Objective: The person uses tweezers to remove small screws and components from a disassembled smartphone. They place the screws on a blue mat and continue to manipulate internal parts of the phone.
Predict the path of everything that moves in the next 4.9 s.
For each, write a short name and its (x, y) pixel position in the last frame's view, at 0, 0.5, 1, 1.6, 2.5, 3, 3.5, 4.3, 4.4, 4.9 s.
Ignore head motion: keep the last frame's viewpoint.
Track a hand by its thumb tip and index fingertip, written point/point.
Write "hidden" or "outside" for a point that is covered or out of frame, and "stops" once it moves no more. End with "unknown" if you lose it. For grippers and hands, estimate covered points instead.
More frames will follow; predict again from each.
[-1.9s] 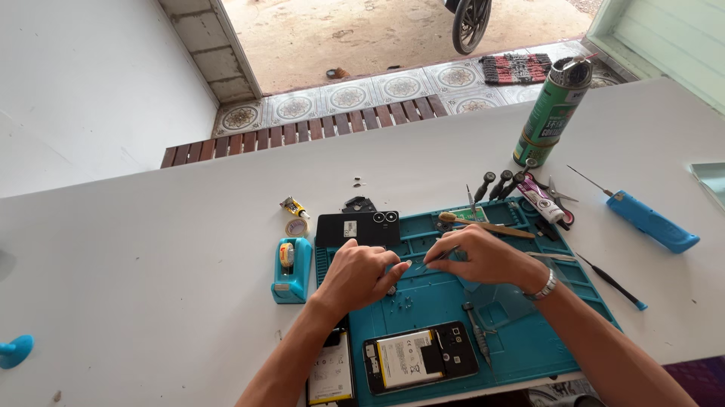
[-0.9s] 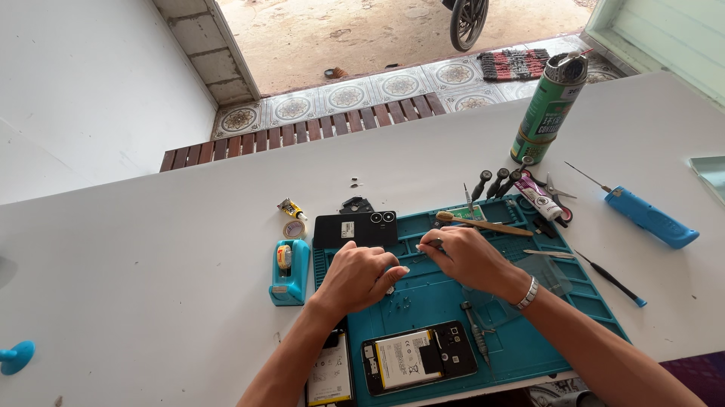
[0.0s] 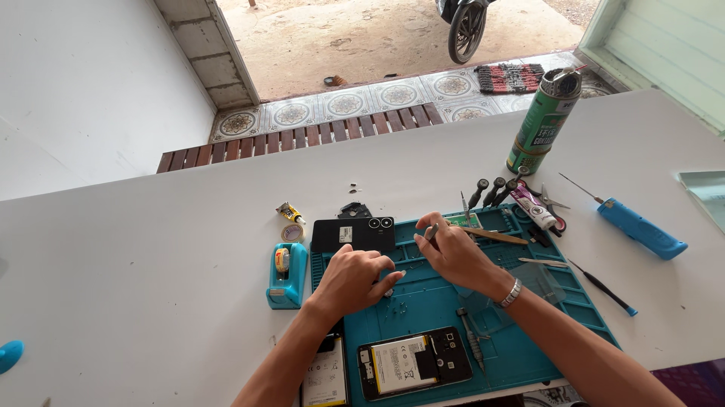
metal tweezers: (431, 234) (422, 235) (437, 229) (429, 248) (441, 243) (435, 250) (435, 258) (432, 265) (432, 266) (439, 256)
small black and silver phone component: (387, 294) (387, 294) (387, 294) (387, 294) (379, 265) (372, 271) hidden hidden hidden hidden
left hand: (402, 277)/(388, 274) (398, 277)/(387, 271) (396, 277)/(385, 269) (392, 276)/(385, 270) (377, 264)/(376, 253) (372, 263)/(367, 267) (389, 281)/(385, 280) (396, 291)/(390, 286) (396, 290)/(390, 286) (383, 275)/(382, 271)
right hand: (416, 239)/(421, 230) (412, 240)/(413, 235) (420, 228)/(419, 227) (413, 254)/(411, 252) (425, 253)/(422, 239) (423, 259)/(420, 251) (422, 271)/(423, 262) (422, 280)/(425, 275) (422, 279)/(425, 274) (426, 266)/(429, 260)

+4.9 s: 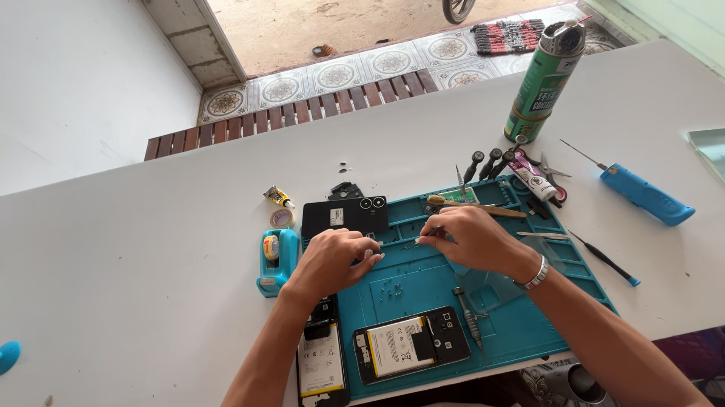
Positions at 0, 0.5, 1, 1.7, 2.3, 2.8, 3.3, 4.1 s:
left hand: (379, 256)/(378, 251) (399, 267)/(392, 244) (407, 264)/(399, 237) (400, 258)/(374, 268) (401, 262)/(374, 273) (383, 242)/(365, 250) (390, 252)/(373, 259) (390, 254)/(375, 260)
right hand: (422, 245)/(425, 238) (420, 244)/(421, 239) (421, 244)/(424, 240) (419, 249)/(417, 236) (424, 256)/(443, 255) (428, 232)/(427, 226) (433, 254)/(433, 249) (425, 256)/(426, 252)

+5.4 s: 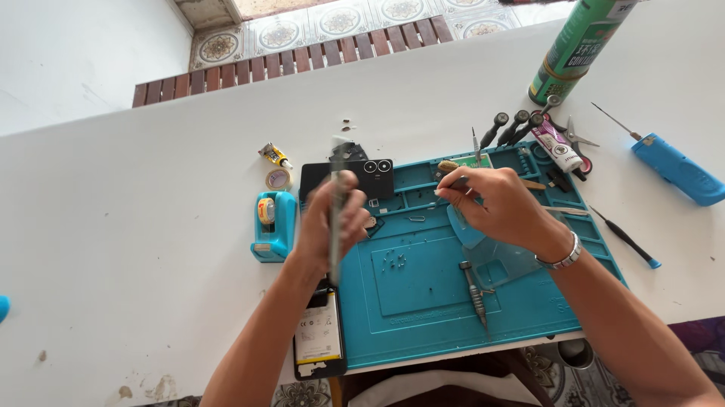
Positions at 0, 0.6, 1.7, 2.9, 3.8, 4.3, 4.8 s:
metal tweezers: (464, 190) (440, 208) (442, 209) (460, 192) (444, 206) (439, 205) (437, 203)
opened black smartphone with exposed battery: (336, 215) (312, 183) (349, 219) (360, 227) (376, 232) stops
left hand: (340, 182)/(354, 188) (288, 161)/(314, 146) (331, 170)/(368, 154) (337, 173)/(383, 165) (343, 180)/(393, 169) (354, 184)/(391, 172) (350, 183)/(388, 170)
right hand: (443, 195)/(442, 190) (428, 223)/(432, 216) (429, 222)/(461, 236) (442, 190)/(448, 201) (427, 210)/(426, 209) (424, 212)/(423, 208) (421, 212)/(420, 205)

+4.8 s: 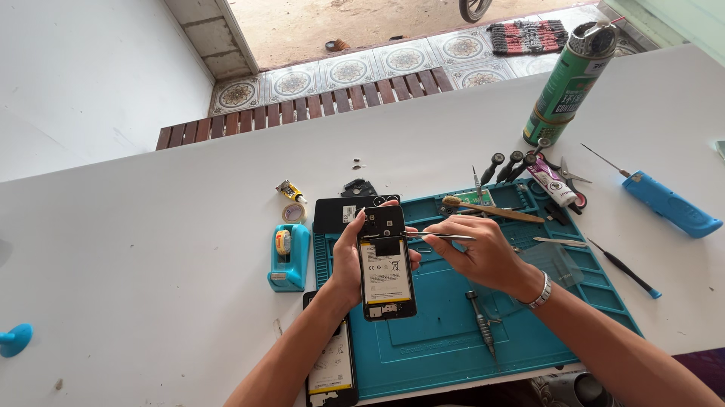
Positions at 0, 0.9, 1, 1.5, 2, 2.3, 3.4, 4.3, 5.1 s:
metal tweezers: (442, 235) (434, 246) (438, 247) (438, 247) (435, 243) (432, 244) (432, 250) (439, 241) (434, 247)
opened black smartphone with exposed battery: (386, 262) (359, 239) (359, 239) (360, 240) (361, 242) (361, 242) (366, 244) (370, 246) (373, 246)
left hand: (360, 216)/(395, 204) (319, 202)/(350, 185) (320, 202)/(350, 185) (322, 202)/(353, 186) (324, 201)/(358, 185) (323, 201)/(358, 184) (328, 202)/(363, 186) (334, 204)/(370, 189) (336, 205)/(372, 191)
right hand: (427, 244)/(426, 237) (425, 259)/(419, 250) (424, 262)/(422, 253) (426, 260)/(439, 264) (426, 254)/(427, 253) (426, 256)/(421, 245) (428, 262)/(423, 262) (434, 254)/(430, 251) (430, 260)/(424, 257)

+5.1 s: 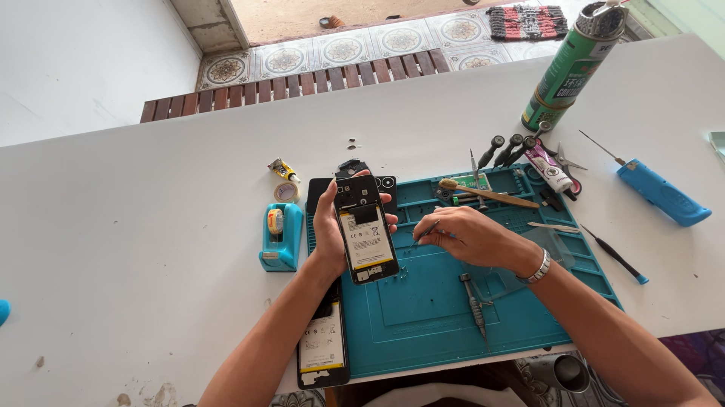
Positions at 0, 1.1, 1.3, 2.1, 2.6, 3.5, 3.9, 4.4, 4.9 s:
metal tweezers: (428, 231) (453, 197) (449, 200) (444, 202) (445, 204) (442, 209) stops
opened black smartphone with exposed battery: (366, 228) (374, 249) stops
left hand: (330, 185)/(367, 173) (335, 192)/(402, 195) (335, 192)/(404, 196) (339, 193)/(405, 195) (342, 193)/(405, 195) (347, 195)/(404, 194) stops
right hand: (423, 243)/(417, 240) (448, 203)/(436, 200) (445, 206)/(433, 202) (441, 207)/(429, 202) (438, 212)/(432, 200) (433, 216)/(430, 208) stops

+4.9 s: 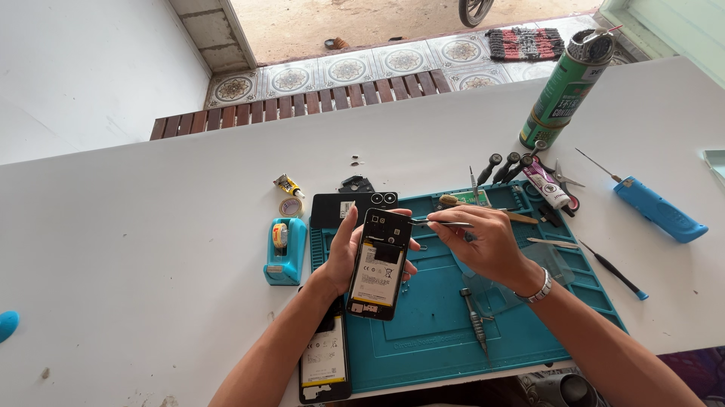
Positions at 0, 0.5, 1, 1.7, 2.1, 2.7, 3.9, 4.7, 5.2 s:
metal tweezers: (442, 223) (440, 224) (438, 224) (442, 226) (449, 221) (451, 213) (450, 213) (437, 247) (434, 254)
opened black smartphone with exposed battery: (379, 264) (380, 264) (380, 264) (379, 263) (380, 262) (380, 263) (380, 265) (360, 236) (366, 238)
right hand: (434, 231)/(431, 221) (432, 231)/(430, 221) (430, 233)/(428, 222) (428, 238)/(429, 222) (437, 230)/(436, 218) (439, 221)/(436, 213) (439, 217)/(436, 213) (426, 258)/(418, 253) (428, 265)/(419, 264)

